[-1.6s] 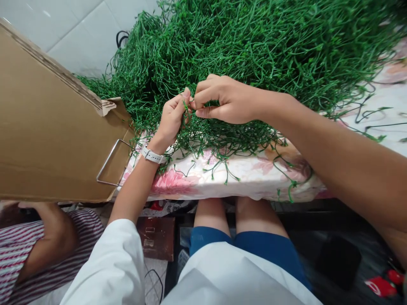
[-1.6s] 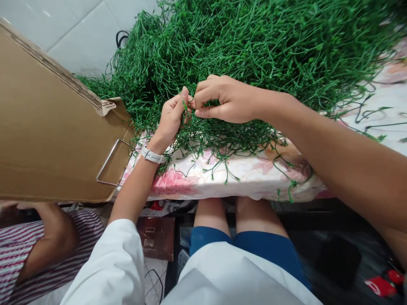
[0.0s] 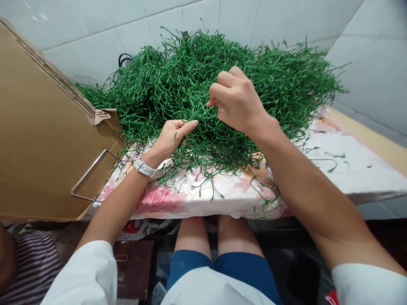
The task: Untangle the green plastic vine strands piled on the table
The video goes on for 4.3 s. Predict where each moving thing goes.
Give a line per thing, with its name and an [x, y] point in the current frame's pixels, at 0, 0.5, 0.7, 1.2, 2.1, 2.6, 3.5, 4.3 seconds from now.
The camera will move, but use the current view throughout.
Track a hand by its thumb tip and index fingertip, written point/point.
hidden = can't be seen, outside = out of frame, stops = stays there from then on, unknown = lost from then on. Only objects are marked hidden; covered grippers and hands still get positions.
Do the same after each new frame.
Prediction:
small bunch of green plastic vine strands: [182, 131] [162, 133] [166, 129] [181, 111] [171, 107] [164, 104] [169, 100] [165, 110]
single green plastic vine strand: [205, 110] [314, 10] [266, 30] hidden hidden hidden hidden hidden
left hand: [202, 121]/[183, 136] [180, 117]/[170, 132] [179, 109]/[173, 127] [181, 71]/[189, 100] [160, 86]/[174, 85] [152, 86]/[162, 80] [154, 83]/[166, 84] [163, 88]/[169, 102]
right hand: [211, 97]/[215, 107] [297, 40]/[298, 49] [287, 34]/[284, 45] [267, 75]/[265, 60] [254, 72]/[270, 63] [247, 71]/[251, 76] [205, 111]/[211, 113] [221, 98]/[221, 105]

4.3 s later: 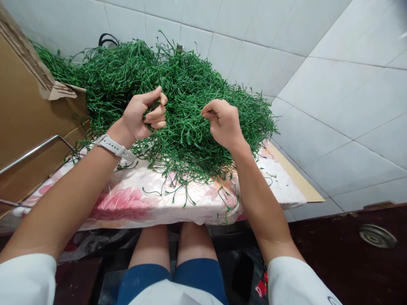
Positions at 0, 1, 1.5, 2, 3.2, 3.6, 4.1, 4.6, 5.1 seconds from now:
small bunch of green plastic vine strands: [153, 108] [117, 99] [142, 101] [172, 121] [168, 113] [172, 116] [176, 118] [170, 115] [173, 119]
left hand: [155, 86]/[161, 102] [99, 58]/[109, 73] [159, 76]/[152, 95] [184, 130]/[175, 129] [188, 116]/[173, 123] [189, 118]/[175, 129] [193, 123]/[174, 135] [188, 117]/[177, 129] [191, 121]/[181, 132]
right hand: [207, 113]/[206, 119] [219, 96]/[216, 101] [187, 117]/[190, 129] [196, 115]/[207, 126] unknown

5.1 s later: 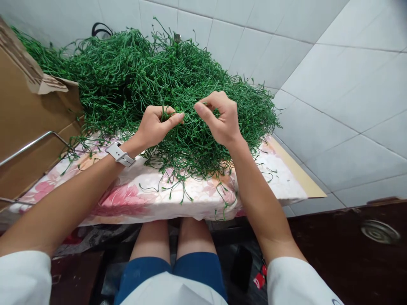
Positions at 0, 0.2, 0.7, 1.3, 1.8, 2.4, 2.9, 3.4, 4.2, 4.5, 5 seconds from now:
small bunch of green plastic vine strands: [167, 114] [171, 119] [164, 112] [165, 113] [170, 116] [158, 111] [159, 119] [171, 127] [124, 96] [132, 100] [173, 110]
single green plastic vine strand: [190, 111] [194, 115] [270, 83] hidden hidden hidden hidden hidden hidden hidden hidden
left hand: [186, 115]/[177, 127] [191, 121]/[179, 131] [187, 113]/[178, 125] [187, 112]/[178, 125] [192, 111]/[187, 123] [158, 82]/[169, 104] [169, 94]/[171, 110] [191, 136]/[178, 142] [137, 87]/[132, 95] [150, 100]/[144, 106] [195, 116]/[185, 116]
right hand: [198, 102]/[198, 114] [199, 102]/[203, 119] [261, 72]/[253, 99] [190, 111]/[197, 121] [201, 100]/[205, 112] [235, 84]/[234, 87] [176, 124]/[184, 127] [187, 153]/[189, 153] [232, 96]/[230, 101] [228, 94]/[224, 99] [192, 110]/[194, 112]

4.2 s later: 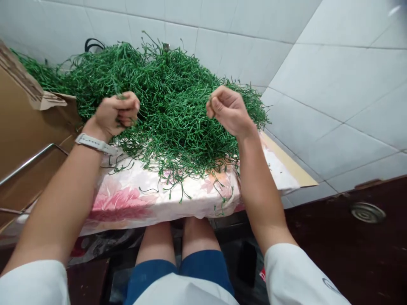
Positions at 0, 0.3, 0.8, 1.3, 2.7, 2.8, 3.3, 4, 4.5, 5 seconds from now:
small bunch of green plastic vine strands: [121, 106] [129, 108] [167, 115] [162, 120] [158, 117] [159, 117] [150, 114] [142, 111] [149, 107] [140, 112]
left hand: [132, 97]/[128, 104] [145, 107]/[140, 113] [187, 119]/[178, 120] [183, 130]/[174, 132] [181, 124]/[169, 128] [181, 124]/[169, 128] [169, 122]/[163, 115] [148, 96]/[153, 89] [168, 107]/[167, 109] [143, 93]/[147, 95]
right hand: [218, 99]/[218, 103] [215, 98]/[214, 102] [184, 114]/[187, 115] [187, 118]/[188, 121] [176, 120]/[183, 123] [175, 124]/[183, 123] [190, 106]/[196, 105] [182, 114]/[184, 112] [169, 133]/[174, 135] [209, 92]/[214, 86]

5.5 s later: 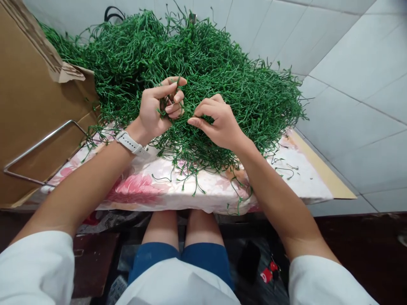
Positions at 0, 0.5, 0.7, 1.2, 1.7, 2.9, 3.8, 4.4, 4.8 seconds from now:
small bunch of green plastic vine strands: [168, 101] [172, 92] [175, 93] [165, 100] [164, 101] [166, 104] [165, 103] [158, 114] [170, 115]
single green plastic vine strand: hidden [199, 107] [204, 101] [297, 50] hidden hidden hidden hidden hidden
short green plastic vine piece: hidden hidden hidden hidden hidden [194, 114] [184, 111] hidden hidden
left hand: [177, 83]/[182, 85] [189, 94]/[185, 96] [192, 92]/[189, 96] [184, 95]/[184, 97] [174, 91]/[173, 94] [172, 90]/[173, 92] [172, 90]/[169, 93] [166, 94]/[168, 103] [181, 103]/[175, 107]
right hand: [185, 123]/[195, 124] [199, 109]/[213, 121] [207, 102]/[215, 116] [295, 61]/[287, 84] [238, 53]/[251, 41] [191, 67]/[188, 94] [177, 102]/[180, 97] [173, 124]/[190, 111] [180, 137]/[205, 118]

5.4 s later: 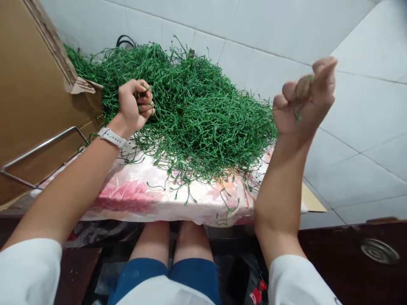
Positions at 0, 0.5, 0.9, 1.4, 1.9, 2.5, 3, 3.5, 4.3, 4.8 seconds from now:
small bunch of green plastic vine strands: [141, 99] [152, 112] [156, 115] [157, 117] [169, 132] [179, 144] [168, 126] [160, 122] [182, 131] [165, 119]
left hand: [149, 86]/[139, 93] [161, 100]/[153, 103] [162, 104]/[160, 108] [163, 105]/[162, 110] [176, 135]/[172, 140] [186, 149]/[180, 146] [177, 116]/[172, 122] [166, 110]/[163, 111] [177, 135]/[175, 129] [173, 113]/[172, 118]
right hand: [326, 64]/[311, 88] [265, 74]/[257, 94] [186, 110]/[186, 114] [181, 118]/[184, 115] [180, 136]/[190, 129] [188, 151]/[209, 137] [231, 95]/[235, 100] [173, 135]/[171, 134] [174, 146]/[190, 150] [228, 88]/[216, 107]

